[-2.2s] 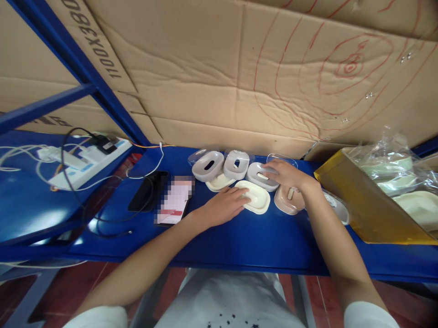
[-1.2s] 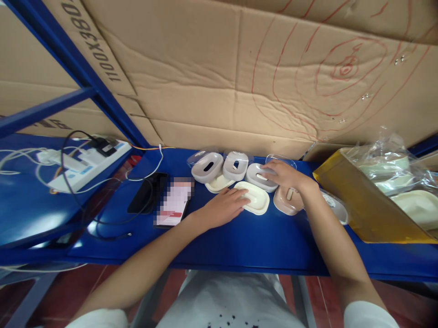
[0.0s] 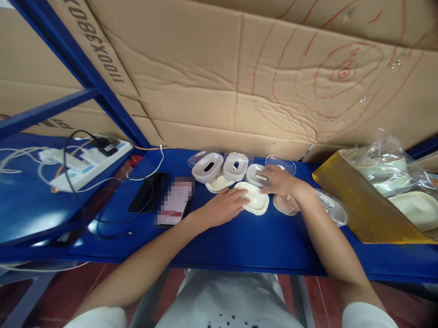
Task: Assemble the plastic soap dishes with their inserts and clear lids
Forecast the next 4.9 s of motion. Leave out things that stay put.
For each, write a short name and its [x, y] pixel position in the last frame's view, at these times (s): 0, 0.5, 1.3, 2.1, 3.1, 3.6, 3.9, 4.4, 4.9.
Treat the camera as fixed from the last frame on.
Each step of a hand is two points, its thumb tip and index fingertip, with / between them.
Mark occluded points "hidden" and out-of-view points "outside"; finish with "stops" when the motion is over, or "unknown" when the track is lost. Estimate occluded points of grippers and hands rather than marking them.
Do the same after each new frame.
cream soap dish base: [252, 199] [251, 197] [254, 198] [249, 194] [247, 209] [245, 213] [246, 211] [246, 215] [243, 224]
cream soap dish base: hidden hidden hidden hidden hidden [257, 191] [252, 188] [250, 189] [247, 181]
left hand: [242, 207]/[249, 203] [243, 208]/[249, 203] [247, 207]/[252, 202] [248, 204]/[252, 199] [240, 221]/[240, 212] [246, 231]/[255, 204] [246, 227]/[253, 204] [248, 232]/[250, 212] [244, 242]/[249, 213]
right hand: [261, 191]/[256, 175] [258, 188]/[254, 177] [260, 182]/[257, 181] [265, 187]/[262, 178] [257, 190]/[256, 185] [269, 179]/[267, 175] [261, 183]/[256, 179] [255, 189]/[249, 189] [252, 197]/[244, 186]

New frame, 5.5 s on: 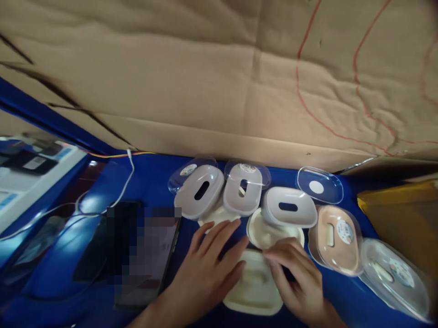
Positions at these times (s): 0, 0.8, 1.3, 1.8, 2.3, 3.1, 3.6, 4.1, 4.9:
pink slotted soap dish insert: [335, 240] [335, 240] [335, 240] [335, 240] [316, 234] [317, 221] hidden hidden [302, 239]
cream soap dish base: hidden hidden hidden hidden hidden [321, 244] [324, 208] [322, 216] [319, 230]
clear lid with sticker: [340, 236] [330, 242] [327, 256] [353, 213] stops
left hand: [238, 260]/[250, 242] [253, 281]/[257, 258] [240, 273]/[258, 263] [238, 258]/[250, 249] [176, 240]/[168, 215] [154, 277]/[140, 249] [160, 253]/[156, 222] [138, 285]/[130, 260] [139, 293]/[142, 266]
right hand: [273, 261]/[262, 256] [315, 224]/[316, 196] [315, 276]/[310, 229] [334, 244]/[335, 238] [303, 263]/[308, 246] [332, 253]/[333, 232] [356, 213]/[347, 202] unknown

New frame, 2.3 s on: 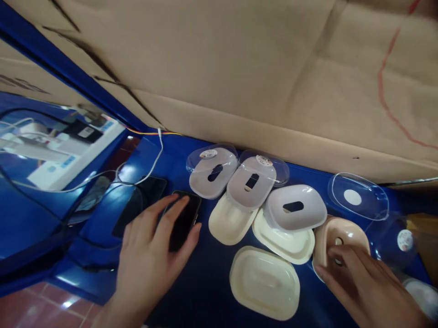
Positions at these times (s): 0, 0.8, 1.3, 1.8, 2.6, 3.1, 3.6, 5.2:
pink slotted soap dish insert: [340, 248] [348, 236] hidden hidden [325, 251] stops
cream soap dish base: hidden [349, 263] [358, 224] [355, 232] [349, 248] [349, 248] [349, 248] [346, 245]
left hand: [196, 222]/[191, 198] [175, 249]/[165, 224] [181, 229]/[180, 202] [161, 251]/[157, 231] [161, 257]/[165, 238] [158, 261]/[166, 245] [159, 268]/[167, 253] [189, 297]/[210, 288]
right hand: [320, 275]/[328, 258] [363, 278]/[369, 254] [406, 240]/[394, 223] unknown

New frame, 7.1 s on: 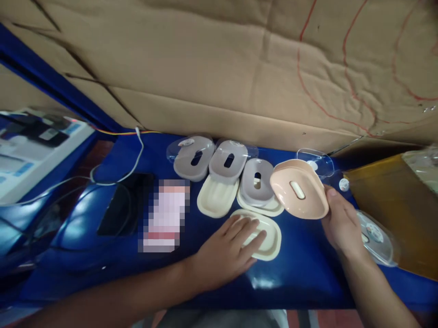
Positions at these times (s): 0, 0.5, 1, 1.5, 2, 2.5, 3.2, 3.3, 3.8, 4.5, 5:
pink slotted soap dish insert: [273, 201] [255, 216] [254, 217] [257, 220] [254, 218] [249, 218] [266, 212] [265, 208] [287, 177] [286, 163] [286, 163]
cream soap dish base: [255, 235] [262, 274] stops
cream soap dish base: hidden hidden hidden hidden hidden hidden [250, 237] [248, 238] [247, 197] [234, 205] [225, 203]
clear lid with sticker: [375, 236] [375, 236] [375, 236] [375, 236] [375, 236] [375, 236] [375, 236] [375, 236] [375, 236] [330, 242] [400, 239]
gray slotted soap dish insert: [373, 241] [373, 241] [373, 241] [373, 241] [373, 241] [373, 241] [373, 241] [373, 241] [373, 241] [316, 235] [308, 234]
cream soap dish base: hidden hidden hidden hidden hidden hidden hidden hidden hidden [303, 243] [294, 239]
left hand: [257, 260]/[267, 239] [255, 236]/[236, 199] [251, 228]/[238, 200] [257, 238]/[246, 209] [251, 230]/[247, 209] [255, 227]/[242, 204] [261, 237]/[258, 200] [258, 231]/[256, 198] [237, 206]/[223, 167] [247, 227]/[258, 217] [256, 245]/[258, 215]

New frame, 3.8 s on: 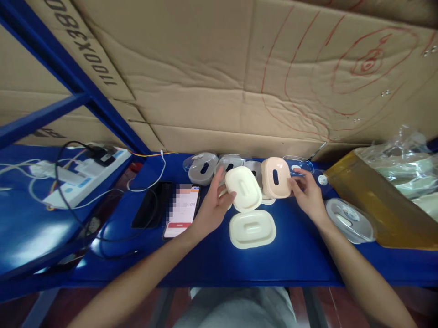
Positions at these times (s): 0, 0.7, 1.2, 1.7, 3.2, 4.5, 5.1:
pink slotted soap dish insert: [276, 178] [273, 167] stops
cream soap dish base: [253, 229] [253, 229] [253, 229] [255, 227] [257, 241] [251, 225] [249, 225]
cream soap dish base: [243, 189] [234, 197] [227, 197] [224, 203] [258, 202] [268, 193] [300, 198]
clear lid with sticker: [350, 219] [300, 208] [315, 182] stops
gray slotted soap dish insert: [348, 222] [298, 213] [292, 213] [295, 197] [319, 180] [343, 226] [343, 226]
cream soap dish base: hidden [295, 230] [287, 227] [289, 220] stops
left hand: [235, 192]/[224, 168] [244, 211]/[253, 204] [254, 229]/[253, 204] [262, 247]/[264, 219] [243, 217]/[249, 220] [244, 249]/[248, 226] [242, 249]/[247, 230]
right hand: [288, 179]/[291, 168] [299, 216]/[301, 186] [291, 223]/[293, 197] [294, 213]/[292, 195] [306, 192]/[305, 178] [279, 207]/[275, 201] [298, 191]/[296, 182]

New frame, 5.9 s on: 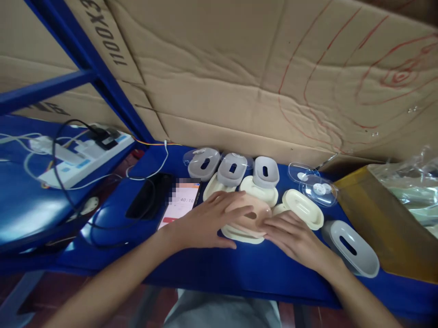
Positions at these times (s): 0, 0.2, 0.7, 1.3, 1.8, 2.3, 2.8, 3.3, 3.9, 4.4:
pink slotted soap dish insert: [249, 214] [247, 220] [249, 226] [249, 226] [249, 227] [248, 226] [246, 226] stops
cream soap dish base: [244, 232] [245, 236] [248, 243] [248, 237] [248, 238] hidden hidden hidden hidden hidden
clear lid with sticker: [320, 191] [320, 191] [320, 191] [317, 189] [310, 191] [248, 223] [246, 223] stops
left hand: [232, 245]/[251, 209] [233, 246]/[252, 218] [237, 248]/[252, 224] [230, 235]/[247, 213] [229, 239]/[246, 211] [232, 242]/[251, 208] [230, 244]/[252, 210] [231, 243]/[250, 213] [228, 239]/[251, 212] [229, 240]/[252, 210]
right hand: [268, 236]/[255, 230] [268, 239]/[256, 236] [278, 240]/[268, 228] [319, 198]/[319, 182] [304, 208]/[313, 180] [258, 246]/[248, 220] [254, 248]/[246, 220] [251, 247]/[241, 220] [248, 249]/[237, 221] [252, 246]/[240, 221]

